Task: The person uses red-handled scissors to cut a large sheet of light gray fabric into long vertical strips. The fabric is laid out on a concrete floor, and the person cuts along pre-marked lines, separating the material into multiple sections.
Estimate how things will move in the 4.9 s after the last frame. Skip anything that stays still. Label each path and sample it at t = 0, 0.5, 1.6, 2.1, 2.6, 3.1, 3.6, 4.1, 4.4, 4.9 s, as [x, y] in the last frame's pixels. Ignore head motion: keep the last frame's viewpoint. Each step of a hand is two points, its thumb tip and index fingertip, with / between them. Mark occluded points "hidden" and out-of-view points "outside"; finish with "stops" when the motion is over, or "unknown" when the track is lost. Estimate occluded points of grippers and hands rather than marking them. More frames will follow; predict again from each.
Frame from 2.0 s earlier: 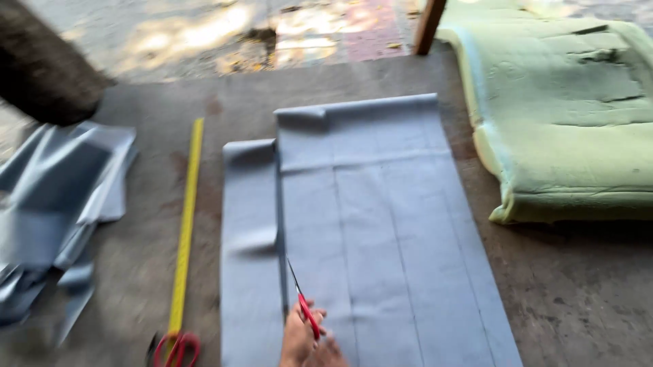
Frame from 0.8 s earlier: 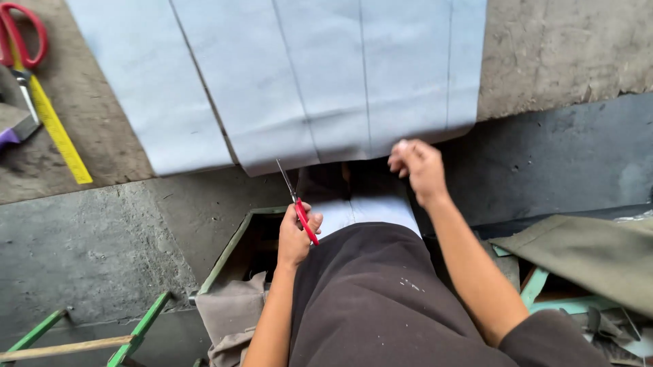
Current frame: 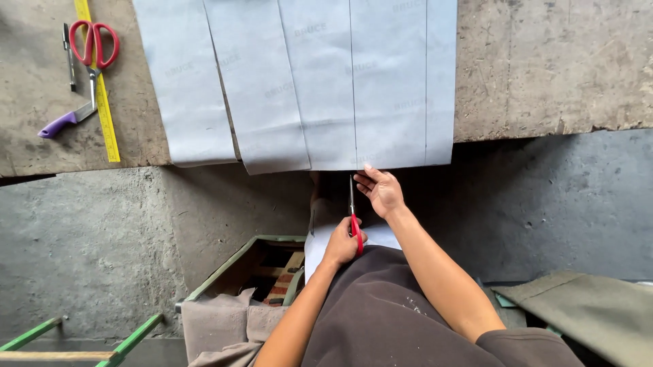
red-handled scissors: [353, 219] [359, 201] [359, 193] [358, 184] [358, 177] [358, 173] [356, 170] [357, 165] [356, 167] [357, 152]
light gray fabric sheet: [304, 80] [305, 84] [301, 68] [302, 57] [298, 16] [299, 14] [300, 48] stops
left hand: [366, 237]/[361, 222] [372, 223]/[363, 204] [364, 212]/[363, 200] [364, 201]/[361, 192] [370, 192]/[364, 189] [371, 186]/[363, 186] [367, 186]/[358, 179] [368, 186]/[358, 181] [365, 185]/[359, 181] [361, 172]/[357, 171]
right hand: [365, 165]/[370, 171] [358, 170]/[361, 174] [358, 174]/[359, 180] [358, 178]/[359, 184] [362, 180]/[363, 187] [360, 179]/[362, 187] [358, 181]/[362, 189] stops

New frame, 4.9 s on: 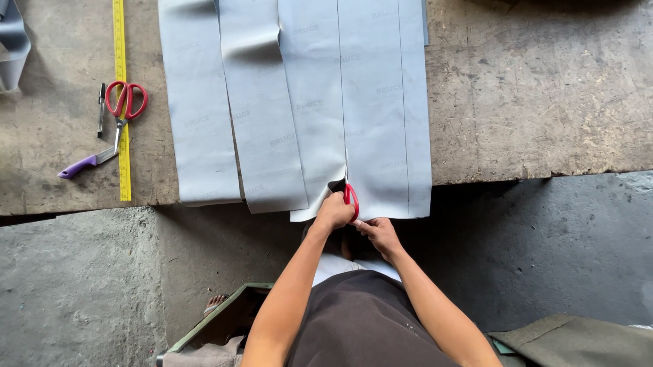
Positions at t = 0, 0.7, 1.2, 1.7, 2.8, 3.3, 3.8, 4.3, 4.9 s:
red-handled scissors: [349, 192] [351, 182] [349, 168] [350, 160] [351, 141] [350, 140] [351, 132] [352, 126] [352, 114]
light gray fabric sheet: [300, 104] [300, 97] [300, 94] [300, 88] [299, 76] [294, 62] [295, 59] [298, 61] [297, 48]
left hand: [352, 209]/[349, 209] [357, 199]/[355, 202] [353, 188]/[354, 192] [354, 180]/[357, 183] [352, 161]/[355, 161] [352, 157]/[357, 158] [355, 148]/[358, 150] [354, 141]/[357, 143] [357, 131]/[359, 135]
right hand: [352, 221]/[355, 229] [354, 225]/[355, 232] [356, 225]/[359, 232] [358, 226]/[359, 234] [361, 228]/[363, 237] [355, 204]/[361, 208] [346, 182]/[359, 190] stops

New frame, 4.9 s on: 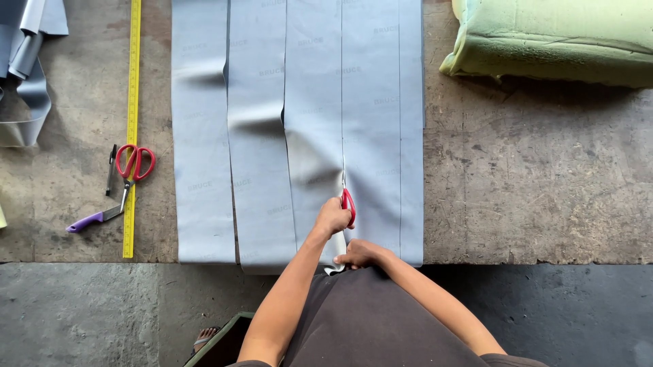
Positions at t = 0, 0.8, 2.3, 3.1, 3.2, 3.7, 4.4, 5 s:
red-handled scissors: [347, 196] [346, 182] [348, 159] [346, 143] [347, 139] [349, 123] [348, 114] [347, 99]
light gray fabric sheet: [299, 127] [299, 122] [298, 108] [301, 102] [300, 102] [301, 101] [301, 96] [298, 90]
left hand: [350, 214]/[352, 215] [351, 200]/[351, 203] [351, 175]/[350, 177] [348, 162]/[348, 165] [349, 157]/[350, 160] [350, 145]/[349, 147] [347, 136]/[347, 136] [345, 121]/[346, 118]
right hand: [337, 261]/[351, 267] [334, 237]/[347, 252] [343, 237]/[347, 245] [344, 237]/[347, 244] [343, 237]/[347, 244] [343, 236]/[347, 243] [344, 236]/[347, 243] [346, 232]/[349, 239]

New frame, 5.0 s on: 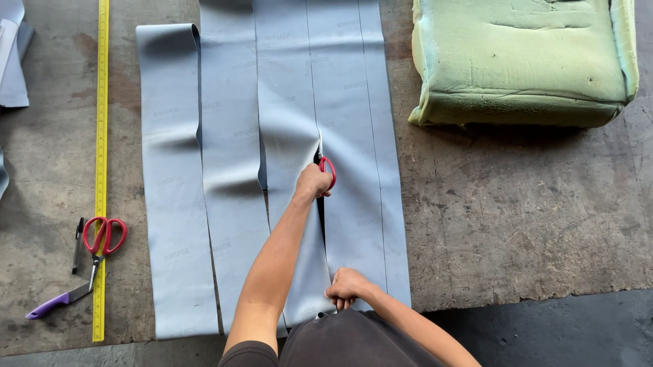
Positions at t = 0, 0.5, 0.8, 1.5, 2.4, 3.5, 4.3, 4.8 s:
red-handled scissors: [323, 163] [322, 164] [297, 221] [299, 295] [322, 270] [327, 258] [327, 248] [327, 241]
light gray fabric sheet: [273, 158] [276, 159] [277, 162] [276, 172] [276, 182] stops
left hand: [322, 184]/[323, 181] [318, 185]/[319, 183] [301, 233]/[297, 233] [289, 311]/[288, 288] [331, 292]/[329, 282] [338, 272]/[334, 267] [339, 258]/[335, 255] [336, 253]/[333, 249]
right hand: [333, 297]/[336, 306] [332, 297]/[336, 305] [329, 290]/[338, 292] [350, 315]/[356, 275] [377, 264]/[384, 246] [390, 201]/[406, 190] stops

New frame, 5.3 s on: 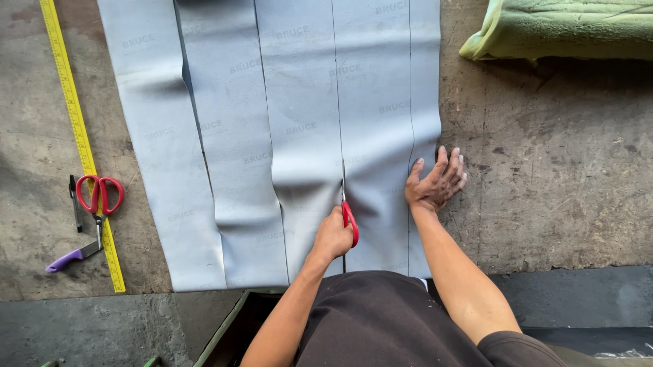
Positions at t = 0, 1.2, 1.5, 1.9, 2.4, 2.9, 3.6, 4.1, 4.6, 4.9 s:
red-handled scissors: [346, 209] [345, 199] [347, 193] [348, 191] [349, 190] [349, 184] [347, 185] [348, 169] [344, 172] [343, 165]
light gray fabric sheet: [291, 138] [289, 135] [289, 132] [289, 132] [288, 131] [288, 130] [287, 129] [288, 121] [291, 117] [288, 110]
left hand: [352, 227]/[350, 222] [350, 215]/[349, 217] [351, 211]/[349, 210] [354, 209]/[350, 206] [357, 207]/[350, 204] [354, 203]/[350, 201] [349, 202]/[350, 202] [353, 190]/[350, 191] [347, 188]/[348, 192] [346, 183]/[349, 186]
right hand: [420, 160]/[442, 148] [423, 162]/[441, 149] [425, 163]/[441, 150] [427, 165]/[437, 159] [430, 165]/[437, 162] [430, 164]/[438, 161] [429, 164]/[437, 161] [430, 164]/[438, 162] stops

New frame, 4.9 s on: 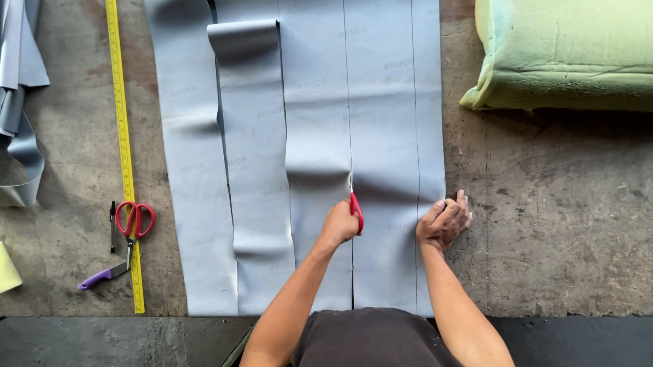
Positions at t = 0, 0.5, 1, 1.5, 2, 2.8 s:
red-handled scissors: [353, 201] [355, 193] [356, 193] [356, 178] [358, 169] [357, 160]
left hand: [355, 218]/[358, 221] [356, 209]/[358, 212] [360, 208]/[359, 213] [359, 195]/[358, 198] [363, 187]/[364, 193] [360, 179]/[359, 182]
right hand: [440, 202]/[444, 202] [440, 202]/[445, 202] [442, 203]/[445, 203] [443, 203]/[446, 203] [443, 203]/[447, 203] [341, 240]/[346, 215]

